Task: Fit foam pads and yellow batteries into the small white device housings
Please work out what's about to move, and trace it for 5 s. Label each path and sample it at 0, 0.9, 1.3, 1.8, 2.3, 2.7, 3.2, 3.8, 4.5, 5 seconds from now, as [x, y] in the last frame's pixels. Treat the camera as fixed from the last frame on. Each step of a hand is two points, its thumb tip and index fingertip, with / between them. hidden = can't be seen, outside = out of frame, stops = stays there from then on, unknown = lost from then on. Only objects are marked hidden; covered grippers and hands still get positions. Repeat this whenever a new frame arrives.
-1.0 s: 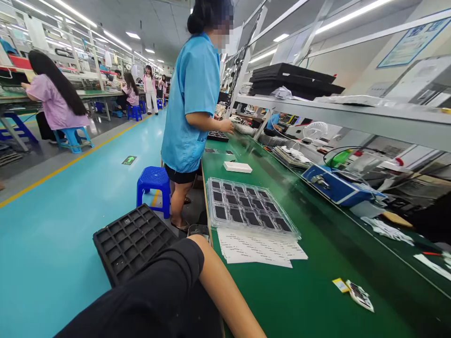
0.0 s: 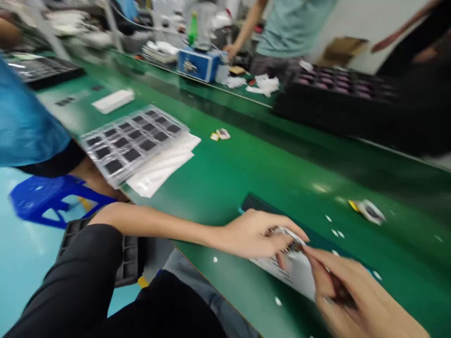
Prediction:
white device housing with yellow battery: [288, 240] [282, 251] [289, 258] [295, 264] [290, 261] [289, 263] [287, 264] [291, 260] [289, 256] [297, 265]
metal tweezers: [338, 296] [313, 300] [344, 303] [347, 311] [346, 307] [341, 305] [339, 301] [338, 305] [323, 300] [339, 313]
left hand: [292, 239]/[307, 241] [288, 250]/[301, 261] [298, 258]/[306, 266] [307, 266]/[311, 269] [300, 261]/[305, 267] [295, 260]/[300, 268] [296, 261]/[300, 269] [301, 272]/[303, 259] [299, 269]/[297, 255] [309, 266]/[293, 255]
right hand: [315, 257]/[300, 253] [310, 278]/[289, 260] [315, 269]/[304, 258] [312, 274]/[312, 254] [312, 266]/[310, 257] [308, 269]/[303, 254] [321, 265]/[310, 251] [325, 286]/[313, 256] [315, 276]/[308, 249] [315, 274]/[304, 256]

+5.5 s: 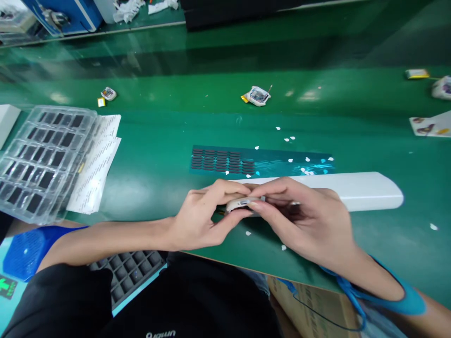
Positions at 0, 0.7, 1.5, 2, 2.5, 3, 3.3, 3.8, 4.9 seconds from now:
white device housing with yellow battery: [243, 204] [221, 183] [233, 200] [243, 214] [236, 200] [243, 205] [243, 206] [244, 206] [236, 175]
metal tweezers: [284, 202] [297, 167] [286, 173] [282, 175] [342, 159] [312, 176] [310, 175] [309, 174] [338, 164]
small white adhesive pad: hidden hidden hidden hidden [263, 191] [239, 201] [239, 201] [240, 201] hidden
left hand: [250, 212]/[250, 202] [231, 206]/[236, 211] [244, 220]/[238, 221] [243, 214]/[240, 214] [248, 201]/[253, 200] [252, 223]/[264, 203] [252, 223]/[263, 208] [253, 224]/[263, 206] [231, 182]/[245, 171]
right hand: [253, 192]/[253, 202] [264, 177]/[267, 199] [256, 180]/[263, 206] [255, 181]/[255, 206] [299, 162]/[285, 184] [266, 182]/[260, 207] [262, 182]/[262, 207] [266, 180]/[262, 202] [285, 157]/[272, 164]

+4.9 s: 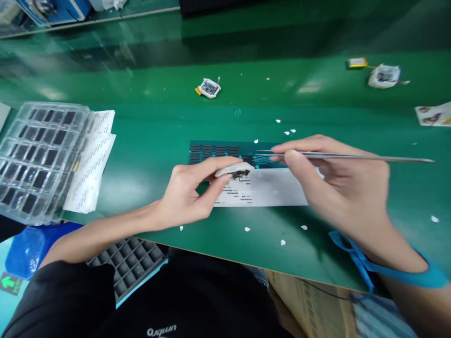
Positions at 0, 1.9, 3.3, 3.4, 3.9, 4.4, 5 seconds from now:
white device housing with yellow battery: [235, 171] [208, 142] [216, 161] [215, 159] [215, 161] [182, 122] hidden
white device housing with yellow battery: [209, 88] [209, 88] [209, 88] [209, 88] [209, 88] [209, 88] [165, 91]
metal tweezers: [342, 157] [284, 227] [286, 227] [282, 222] [286, 219] [275, 213] [265, 206]
black foam strip: hidden [234, 172] [228, 182] [225, 179] hidden hidden hidden
left hand: [229, 178]/[243, 166] [226, 148]/[206, 150] [239, 171]/[226, 162] [234, 169]/[229, 154] [232, 168]/[231, 157] [188, 129]/[186, 116] [171, 93]/[164, 94]
right hand: [286, 151]/[272, 158] [261, 203]/[239, 189] [254, 202]/[233, 182] [254, 203]/[236, 181] [254, 197]/[233, 179] unknown

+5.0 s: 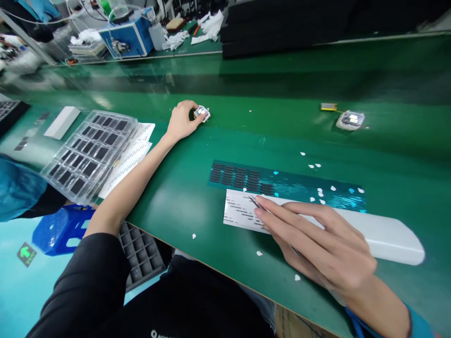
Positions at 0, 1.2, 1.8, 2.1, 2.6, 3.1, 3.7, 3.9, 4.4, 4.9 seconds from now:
white device housing with yellow battery: [202, 114] [260, 200] [253, 199] [260, 211] [259, 213] [255, 210] stops
metal tweezers: [282, 230] [292, 241] [299, 240] [304, 242] [308, 229] [287, 244] [290, 247] [288, 249] [281, 255] [281, 258]
left hand: [205, 115]/[199, 114] [277, 201]/[242, 195] [268, 206]/[241, 195] [265, 212]/[263, 211] [269, 218]/[266, 213] [271, 217]/[254, 201] [261, 213]/[251, 200] [261, 216]/[252, 201] [261, 211]/[258, 204] [261, 211]/[255, 208]
right hand: [272, 217]/[257, 205] [274, 208]/[268, 202] [275, 206]/[263, 204] [276, 206]/[265, 201] [328, 203]/[294, 182] [290, 217]/[266, 202] [290, 217]/[266, 208] [286, 217]/[265, 207] [275, 223]/[261, 211] [284, 231]/[262, 213]

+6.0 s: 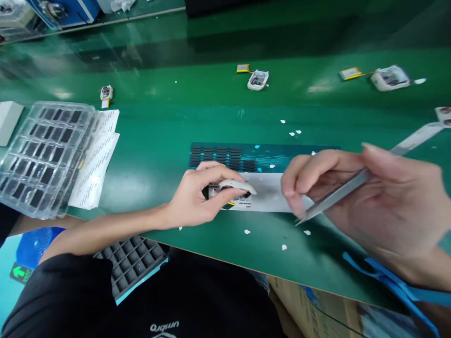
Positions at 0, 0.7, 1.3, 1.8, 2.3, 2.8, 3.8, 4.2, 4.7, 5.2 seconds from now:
white device housing with yellow battery: [237, 188] [237, 191] [231, 192] [249, 195] [247, 196] [247, 197] [239, 181] [238, 177] [241, 181] [243, 189]
metal tweezers: [366, 176] [303, 156] [307, 151] [337, 176] [327, 175] [327, 176] [347, 158] [302, 158] [316, 162] [310, 180]
small white adhesive pad: hidden hidden [251, 175] [241, 192] [240, 193] [239, 193] hidden hidden hidden hidden
left hand: [247, 192]/[246, 191] [237, 192]/[245, 191] [239, 192]/[245, 188] [256, 215]/[266, 183] [256, 216]/[265, 185] [255, 215]/[263, 185] [241, 183]/[250, 178] [234, 179]/[245, 175] [239, 180]/[248, 179] [239, 193]/[250, 195]
right hand: [336, 133]/[296, 198] [273, 149]/[264, 176] [289, 143]/[279, 165] [302, 168]/[286, 185] [292, 168]/[279, 184] [289, 169]/[276, 184] [303, 154]/[286, 161] [276, 160]/[267, 175] [287, 159]/[267, 155] [286, 169]/[268, 158]

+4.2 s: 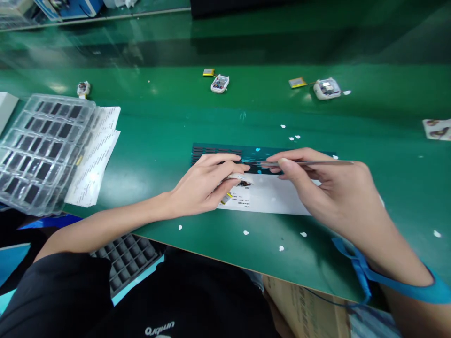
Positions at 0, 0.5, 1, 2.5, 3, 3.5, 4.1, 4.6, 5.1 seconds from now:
white device housing with yellow battery: [240, 179] [242, 183] [244, 191] [222, 163] [228, 163] [226, 161] [224, 150] [194, 112] hidden
white device housing with yellow battery: [220, 84] [220, 84] [220, 84] [220, 84] [220, 84] [220, 84] [220, 84] [220, 84] [177, 79]
metal tweezers: [303, 163] [316, 168] [312, 184] [269, 231] [270, 232] [285, 221] [281, 212] [279, 224] [269, 235]
black foam strip: hidden [268, 145] [261, 149] [227, 176] [231, 178] hidden hidden hidden hidden
left hand: [236, 180]/[246, 177] [241, 182]/[249, 181] [240, 195]/[250, 197] [235, 168]/[209, 172] [246, 167]/[222, 165] [243, 165]/[223, 156] [240, 156]/[217, 148] [203, 116]/[181, 106] [180, 84]/[170, 86]
right hand: [278, 164]/[268, 178] [288, 163]/[270, 159] [287, 173]/[273, 162] [263, 216]/[236, 207] [261, 213]/[237, 203] [268, 203]/[246, 180] [260, 193]/[249, 176] [261, 199]/[243, 196] [252, 210]/[241, 208]

